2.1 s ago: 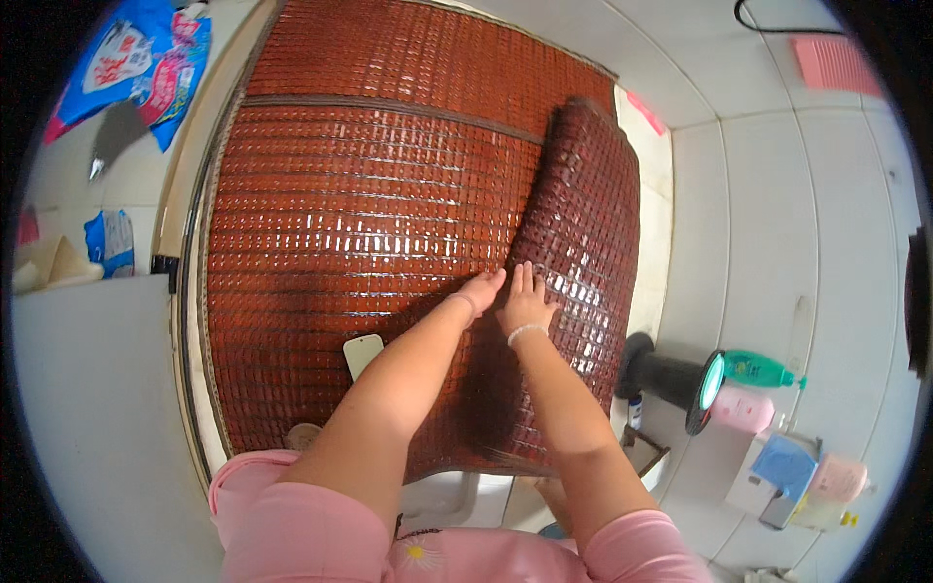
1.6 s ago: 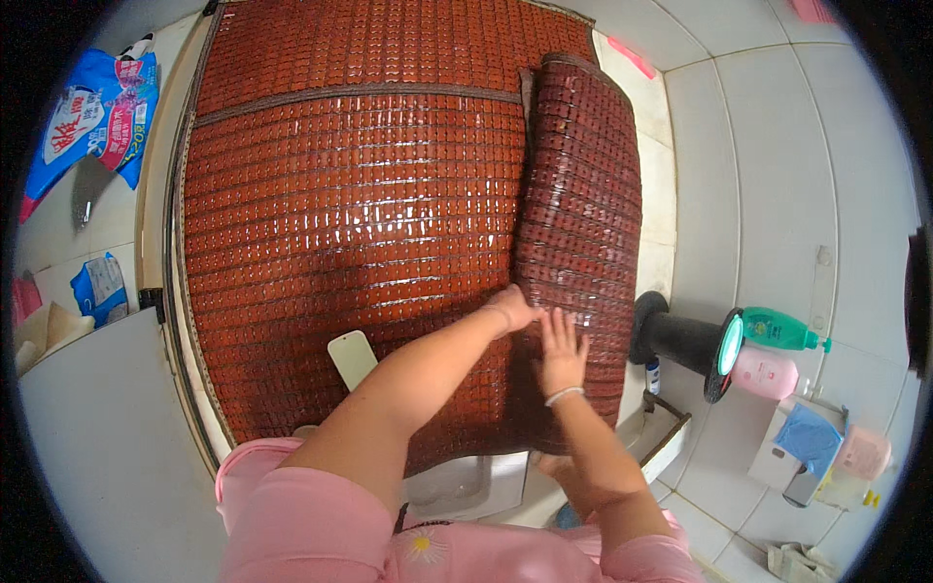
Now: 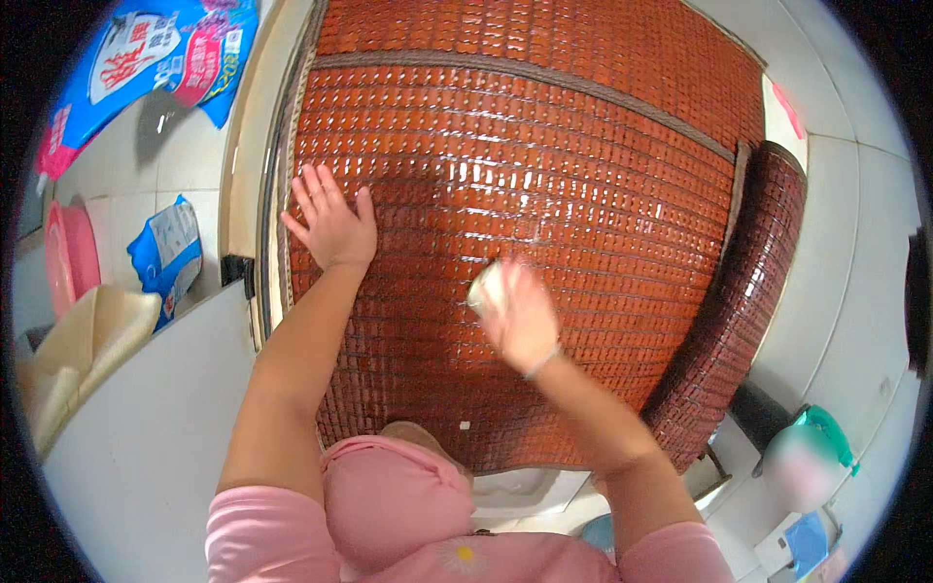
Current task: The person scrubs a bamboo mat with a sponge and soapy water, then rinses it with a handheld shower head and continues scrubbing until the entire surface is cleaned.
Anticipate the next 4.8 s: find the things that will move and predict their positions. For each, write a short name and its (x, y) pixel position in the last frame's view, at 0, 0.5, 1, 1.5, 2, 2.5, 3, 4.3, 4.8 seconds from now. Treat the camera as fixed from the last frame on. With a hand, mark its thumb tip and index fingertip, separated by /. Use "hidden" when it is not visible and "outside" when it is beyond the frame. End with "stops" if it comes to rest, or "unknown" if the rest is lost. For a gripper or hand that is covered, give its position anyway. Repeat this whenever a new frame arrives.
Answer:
white scrub brush with green bristles: (490, 291) (560, 196) (598, 372) (629, 376) (577, 388) (606, 347) (601, 336) (575, 304) (575, 304)
left hand: (361, 187)/(319, 163) (354, 183)/(314, 158) (361, 187)/(329, 161) (494, 379)/(523, 354) unknown
right hand: (494, 310)/(500, 273) (549, 215)/(580, 178) (633, 357)/(599, 331) (655, 367)/(643, 338) (563, 406)/(576, 376) (610, 350)/(621, 325) (627, 324)/(612, 313) unknown

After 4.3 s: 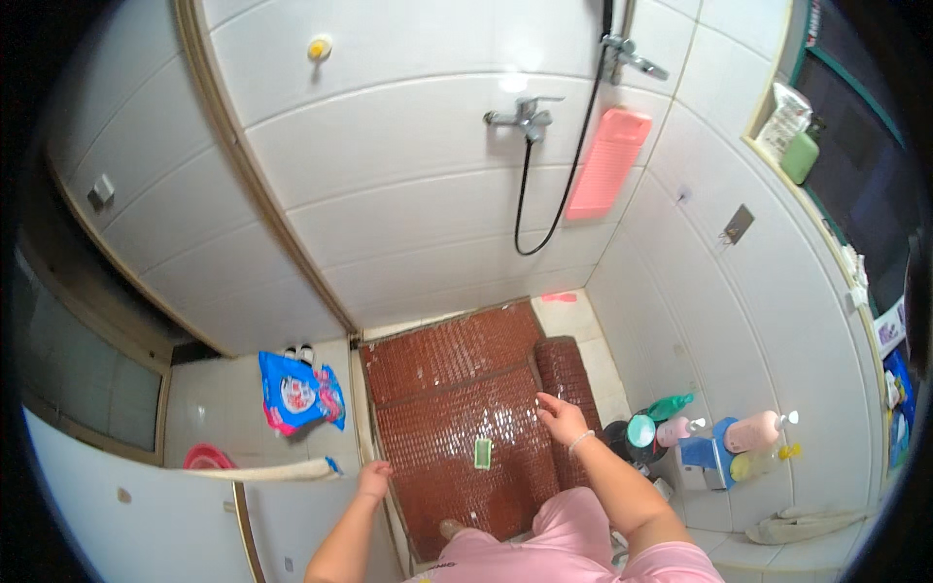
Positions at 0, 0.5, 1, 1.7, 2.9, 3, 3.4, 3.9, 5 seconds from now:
white scrub brush with green bristles: (483, 453) (483, 453) (483, 453) (483, 453) (473, 463) (487, 449) (499, 473) (531, 516) (493, 504)
black handheld shower head: hidden outside outside (529, 301) (459, 407) (462, 409) (483, 437) (470, 463) (467, 425)
left hand: (388, 467)/(389, 463) (424, 342)/(418, 340) (530, 151)/(520, 146) (546, 103)/(536, 96) (478, 436)/(470, 440) (494, 453)/(480, 452) (497, 479)/(487, 483) (526, 510)/(526, 521) (479, 500)/(484, 502)
right hand: (538, 411)/(539, 394) (606, 72)/(616, 51) outside (542, 330)/(539, 319) (493, 422)/(490, 410) (495, 424)/(495, 412) (515, 443)/(513, 433) (502, 462)/(498, 451) (500, 436)/(502, 428)

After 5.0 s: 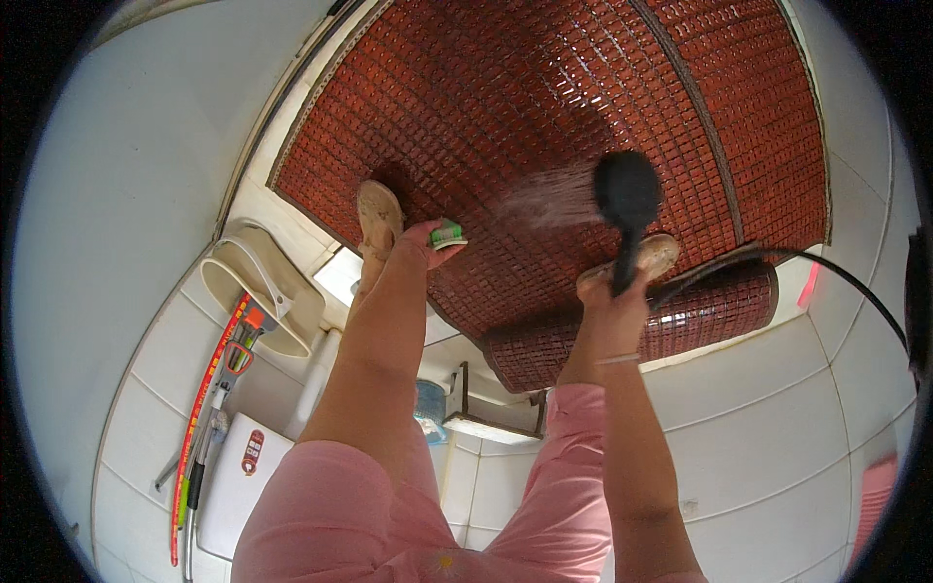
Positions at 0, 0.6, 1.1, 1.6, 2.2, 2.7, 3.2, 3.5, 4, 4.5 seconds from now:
white scrub brush with green bristles: (446, 236) (423, 201) (410, 215) (506, 250) (387, 232) (486, 228) (797, 320) hidden hidden hidden
black handheld shower head: (627, 206) (688, 53) (474, 202) (644, 244) (462, 115) (627, 214) (848, 472) (847, 510) hidden hidden
left hand: (439, 218)/(443, 222) (426, 188)/(414, 195) (422, 204)/(412, 211) (516, 243)/(499, 244) (382, 215)/(386, 219) (494, 210)/(483, 212) (686, 158)/(679, 151) unknown
right hand: (603, 275)/(625, 269) (648, 139)/(681, 144) (516, 284)/(539, 262) (625, 305)/(646, 301) (480, 218)/(510, 200) (605, 316)/(639, 300) (731, 545)/(776, 526) (774, 548)/(783, 538) unknown

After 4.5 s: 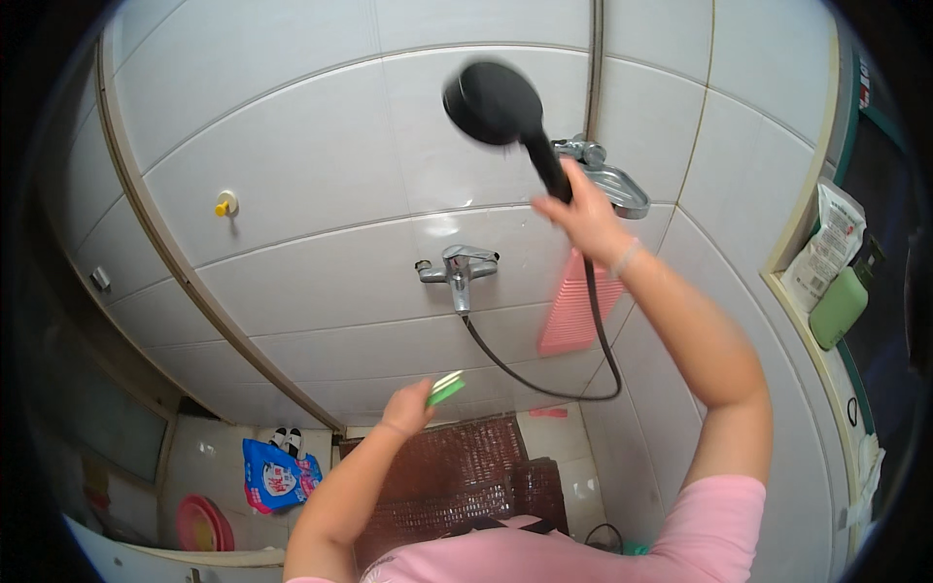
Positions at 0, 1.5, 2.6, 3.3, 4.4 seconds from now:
white scrub brush with green bristles: (445, 388) (377, 499) (361, 549) outside (617, 575)
black handheld shower head: (507, 117) (574, 38) hidden hidden hidden
left hand: (432, 408)/(427, 392) (380, 517)/(368, 503) (349, 545)/(356, 541) outside outside
right hand: (531, 201)/(546, 175) (544, 87)/(573, 83) (377, 548)/(383, 535) outside (607, 582)/(617, 575)

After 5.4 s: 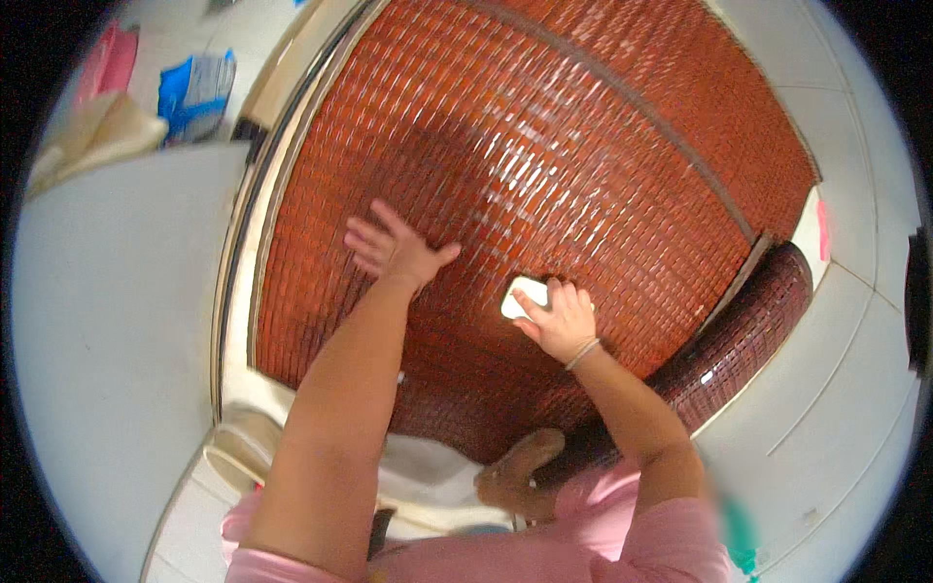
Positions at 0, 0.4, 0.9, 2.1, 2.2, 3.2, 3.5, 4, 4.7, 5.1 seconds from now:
white scrub brush with green bristles: (531, 299) (603, 140) (615, 159) (691, 456) (690, 474) (690, 510) (675, 523) (619, 328) (471, 221) (471, 149)
left hand: (455, 249)/(370, 203) (482, 229)/(394, 177) (472, 235)/(387, 183) (442, 200)/(375, 160) (441, 198)/(374, 158) (426, 164)/(359, 145) (432, 167)/(365, 146) (408, 180)/(351, 158) (372, 203)/(338, 182) (372, 205)/(344, 184)
right hand: (530, 293)/(544, 261) (590, 157)/(611, 132) (597, 174)/(619, 150) (671, 463)/(702, 455) (678, 478)/(703, 475) (682, 508)/(698, 500) (662, 527)/(678, 514) (601, 358)/(618, 318) (452, 218)/(482, 181) (447, 163)/(479, 127)

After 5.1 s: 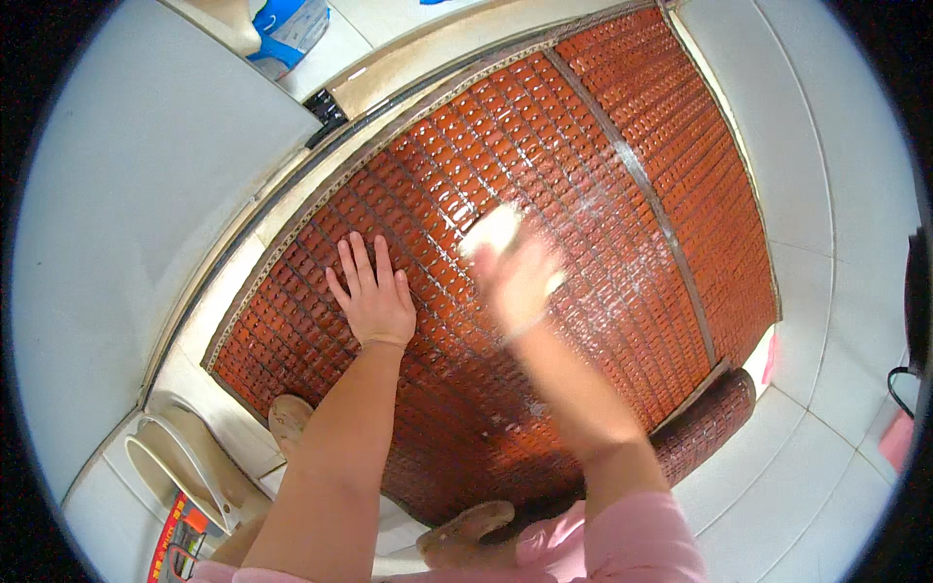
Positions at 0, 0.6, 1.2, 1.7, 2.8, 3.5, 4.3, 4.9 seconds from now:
white scrub brush with green bristles: (507, 248) (452, 246) (417, 184) (387, 204) (493, 333) (335, 389) (308, 312) (286, 358)
left hand: (393, 270)/(371, 236) (397, 277)/(367, 245) (399, 279)/(363, 247) (405, 280)/(363, 247) (400, 259)/(365, 225) (316, 306)/(324, 261) (218, 343)/(221, 321) (190, 297)/(219, 304)
right hand: (483, 254)/(520, 228) (433, 243)/(460, 187) (397, 176)/(418, 132) (358, 203)/(371, 165) (467, 334)/(506, 301) (317, 384)/(321, 344) (289, 312)/(304, 271) (271, 351)/(276, 319)

